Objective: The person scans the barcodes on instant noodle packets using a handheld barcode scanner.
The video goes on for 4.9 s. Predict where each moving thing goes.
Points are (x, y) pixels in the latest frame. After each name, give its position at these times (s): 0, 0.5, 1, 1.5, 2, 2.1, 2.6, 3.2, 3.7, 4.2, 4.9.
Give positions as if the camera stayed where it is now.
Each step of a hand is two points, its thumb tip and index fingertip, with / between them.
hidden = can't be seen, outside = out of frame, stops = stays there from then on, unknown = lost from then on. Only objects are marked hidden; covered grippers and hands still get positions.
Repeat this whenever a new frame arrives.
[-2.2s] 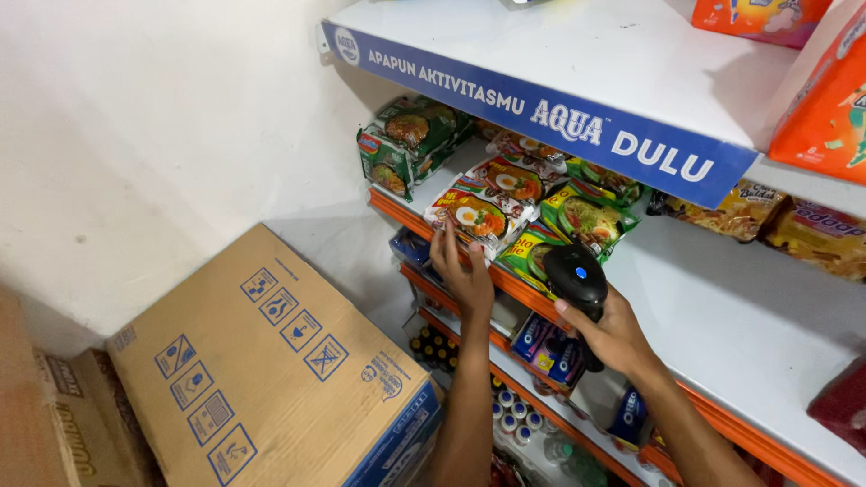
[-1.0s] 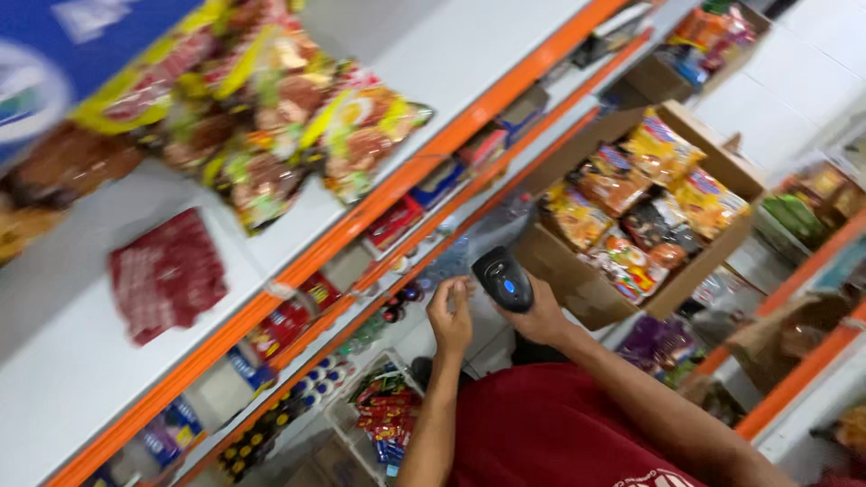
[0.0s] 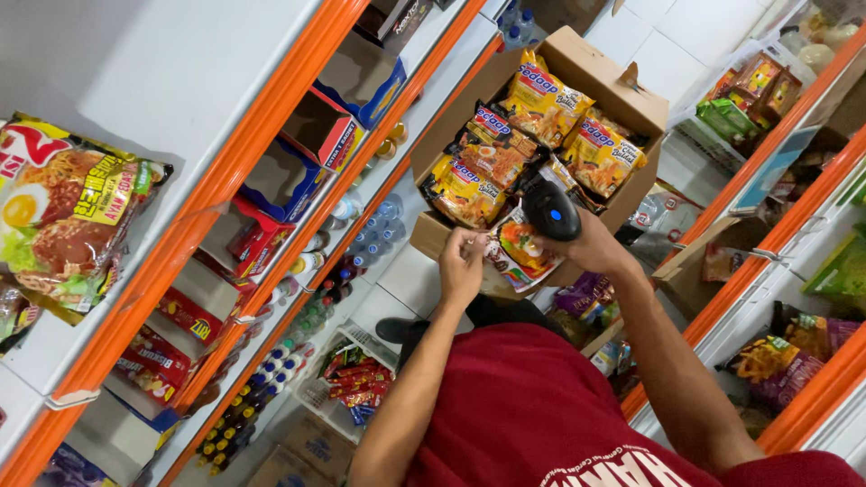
black handheld barcode scanner: (549, 210) (529, 209) (519, 221) (536, 210) (517, 205) (522, 201) (497, 207) (503, 200) (457, 280) (421, 288) outside
white instant noodle packet: (521, 252) (488, 246) (447, 255) (453, 241) (476, 259) (475, 256) (423, 240) (406, 237) (379, 239) (327, 330) outside
left hand: (483, 238)/(480, 243) (518, 304)/(477, 226) (437, 260)/(437, 242) (445, 265)/(433, 246) (456, 274)/(440, 242) (457, 263)/(449, 239) (416, 270)/(405, 250) (404, 270)/(381, 254) (383, 270)/(359, 256) (348, 350)/(319, 349) outside
right hand: (536, 244)/(543, 227) (508, 229)/(508, 207) (499, 249)/(503, 218) (516, 230)/(523, 212) (505, 249)/(501, 213) (504, 237)/(501, 203) (477, 242)/(477, 214) (483, 229)/(481, 209) (451, 314)/(454, 291) (411, 329)/(401, 299) outside

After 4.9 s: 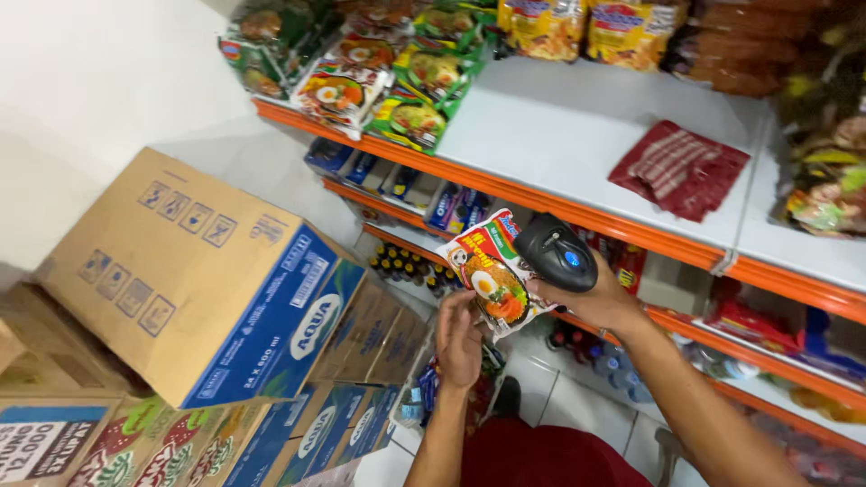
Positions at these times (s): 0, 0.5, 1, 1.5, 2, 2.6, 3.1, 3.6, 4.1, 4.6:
black handheld barcode scanner: (558, 254) (423, 164) (416, 164) (417, 161) (410, 153) (672, 368) outside outside outside outside
white instant noodle packet: (495, 276) (351, 174) (321, 111) (321, 101) (327, 75) (327, 75) hidden hidden hidden hidden
left hand: (466, 311)/(470, 290) (344, 199)/(319, 178) (326, 125)/(295, 105) (329, 118)/(297, 101) (332, 148)/(304, 135) (596, 322)/(597, 323) outside/(793, 482) outside/(780, 479) outside outside
right hand: (529, 291)/(532, 259) (402, 187)/(403, 175) (403, 190)/(411, 183) (404, 184)/(410, 178) (395, 176)/(403, 174) (640, 372)/(637, 356) outside outside outside outside

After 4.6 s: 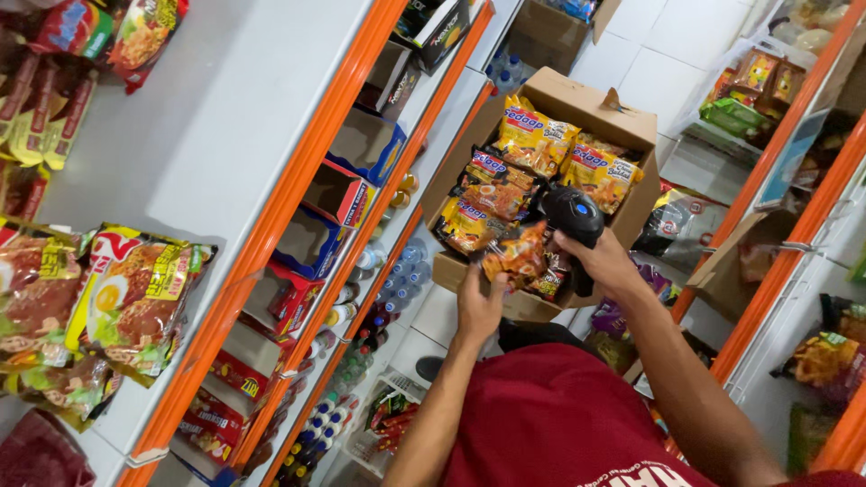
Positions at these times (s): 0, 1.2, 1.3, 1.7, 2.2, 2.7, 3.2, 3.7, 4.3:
black handheld barcode scanner: (574, 218) (570, 217) (550, 232) (559, 220) (550, 225) (538, 231) (538, 227) (531, 226) (504, 272)
black and orange Sedaap noodle packet: (518, 254) (486, 260) (468, 268) (453, 265) (445, 274) (434, 264) (422, 276) (412, 271) (384, 268)
left hand: (506, 272)/(494, 255) (485, 284)/(443, 258) (481, 276)/(457, 248) (449, 267)/(467, 247) (459, 279)/(447, 260) (444, 281)/(444, 257) (462, 271)/(463, 259) (455, 268)/(452, 259) (428, 261)/(425, 253)
right hand: (555, 238)/(553, 235) (528, 245)/(548, 226) (515, 262)/(524, 244) (528, 250)/(538, 238) (524, 260)/(531, 245) (508, 269)/(515, 247) (506, 259)/(513, 248) (508, 253)/(510, 242) (494, 305)/(500, 293)

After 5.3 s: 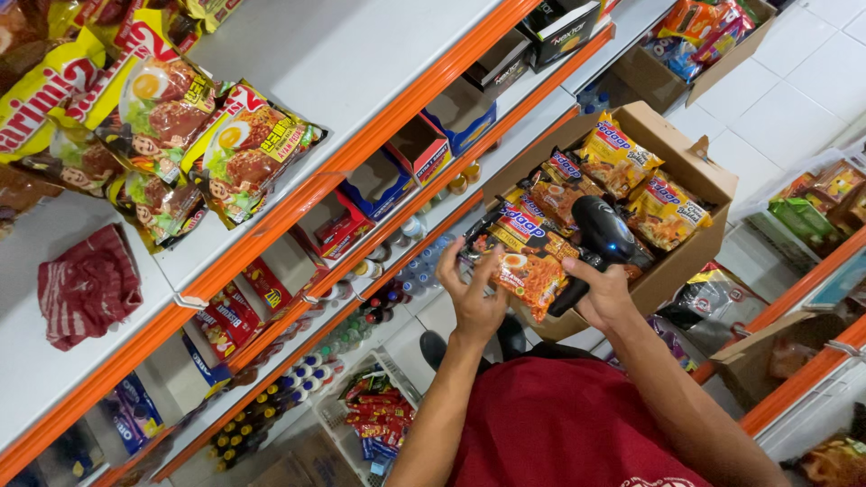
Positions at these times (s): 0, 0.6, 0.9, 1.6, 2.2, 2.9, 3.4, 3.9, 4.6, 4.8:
black handheld barcode scanner: (601, 233) (599, 227) (612, 225) (578, 235) (559, 242) (504, 268) (384, 298) (156, 312) (163, 279) (196, 274)
black and orange Sedaap noodle packet: (521, 257) (522, 276) (522, 273) (509, 296) (483, 294) (434, 332) (331, 379) (136, 447) (74, 341) (77, 332)
red striped cloth: (89, 285) (89, 285) (89, 285) (89, 285) (89, 285) (89, 285) (89, 285) (89, 285) (53, 371) (90, 368)
left hand: (511, 267)/(502, 248) (478, 260)/(477, 262) (469, 265)/(467, 272) (453, 279)/(451, 284) (424, 284)/(424, 289) (377, 334)/(384, 337) (331, 405)/(296, 383) (150, 478)/(117, 459) (91, 349)/(74, 335) (116, 329)/(63, 313)
right hand: (565, 263)/(577, 233) (571, 254)/(573, 227) (575, 246)/(586, 219) (562, 249)/(553, 234) (549, 253)/(541, 257) (488, 304)/(491, 281) (380, 332)/(376, 317) (203, 325)/(153, 291) (193, 310)/(166, 253) (203, 311)/(209, 272)

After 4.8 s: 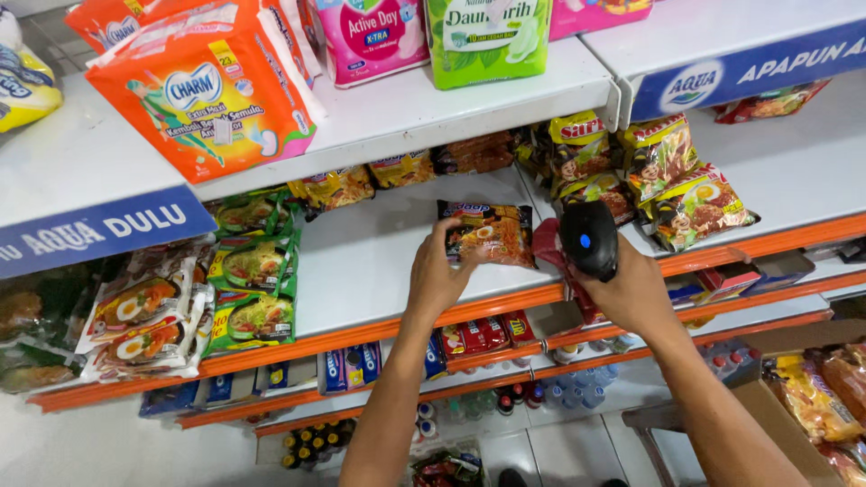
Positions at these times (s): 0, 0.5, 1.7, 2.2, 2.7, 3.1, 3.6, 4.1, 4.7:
black handheld barcode scanner: (589, 241) (597, 245) (395, 287) (548, 330) (675, 392) (736, 400) (800, 410) (772, 395) (758, 400)
black and orange Sedaap noodle packet: (487, 234) (489, 190) (498, 178) stops
red striped cloth: (558, 257) (559, 254) (396, 283) (514, 338) (633, 391) (735, 401) (836, 389) (800, 354) (763, 366)
left hand: (486, 250)/(457, 219) (488, 219)/(459, 185) (402, 319)/(379, 287) (508, 388)/(516, 356) (584, 400)/(589, 391) (660, 385)/(660, 388) (744, 395)/(757, 371) (727, 370)/(725, 348) (724, 389)/(705, 387)
right hand: (573, 270)/(594, 245) (573, 271)/(587, 253) (405, 323)/(407, 284) (539, 362)/(550, 342) (654, 411)/(653, 393) (707, 419)/(711, 404) (763, 419)/(775, 409) (752, 403)/(754, 398) (743, 409)/(742, 401)

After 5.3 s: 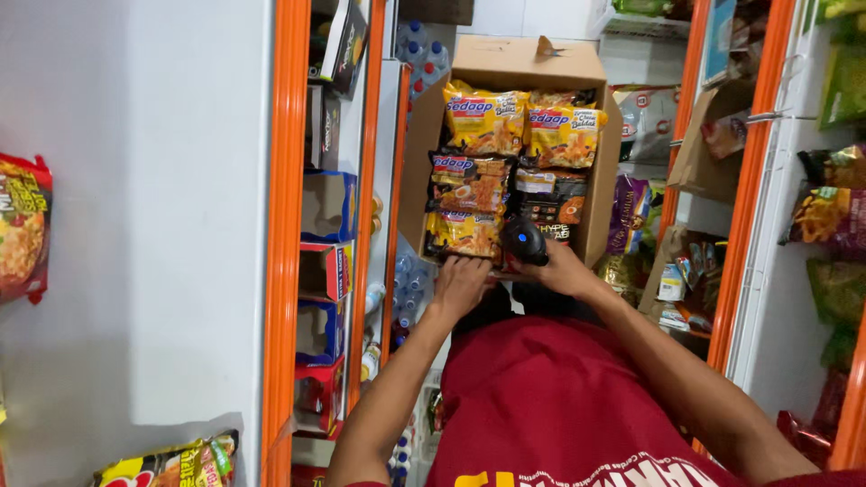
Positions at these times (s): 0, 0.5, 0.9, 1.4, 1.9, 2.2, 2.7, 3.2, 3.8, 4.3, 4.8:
black handheld barcode scanner: (524, 241) (541, 237) (543, 234) (575, 204) (559, 221) (542, 228) (503, 270) (450, 360) (401, 404) (372, 443) (360, 463)
black and orange Sedaap noodle packet: (470, 183) (454, 194) (456, 209) (494, 237) (469, 279) (442, 311) (379, 362) (324, 428) outside outside outside
red striped cloth: (483, 281) (424, 330) stops
left hand: (493, 280)/(488, 271) (480, 232)/(468, 174) (482, 231)/(437, 184) (473, 251)/(466, 233) (455, 283)/(448, 268) (439, 307)/(432, 292) (402, 349)/(386, 332) (358, 401)/(343, 388) (329, 453)/(315, 442) outside/(299, 486) outside
right hand: (519, 269)/(517, 254) (531, 261)/(530, 251) (529, 259)/(531, 259) (539, 243)/(549, 212) (522, 269)/(531, 239) (513, 279)/(515, 243) (496, 306)/(488, 287) (460, 394)/(465, 377) (412, 437)/(424, 418) (386, 472)/(394, 454) outside/(386, 472)

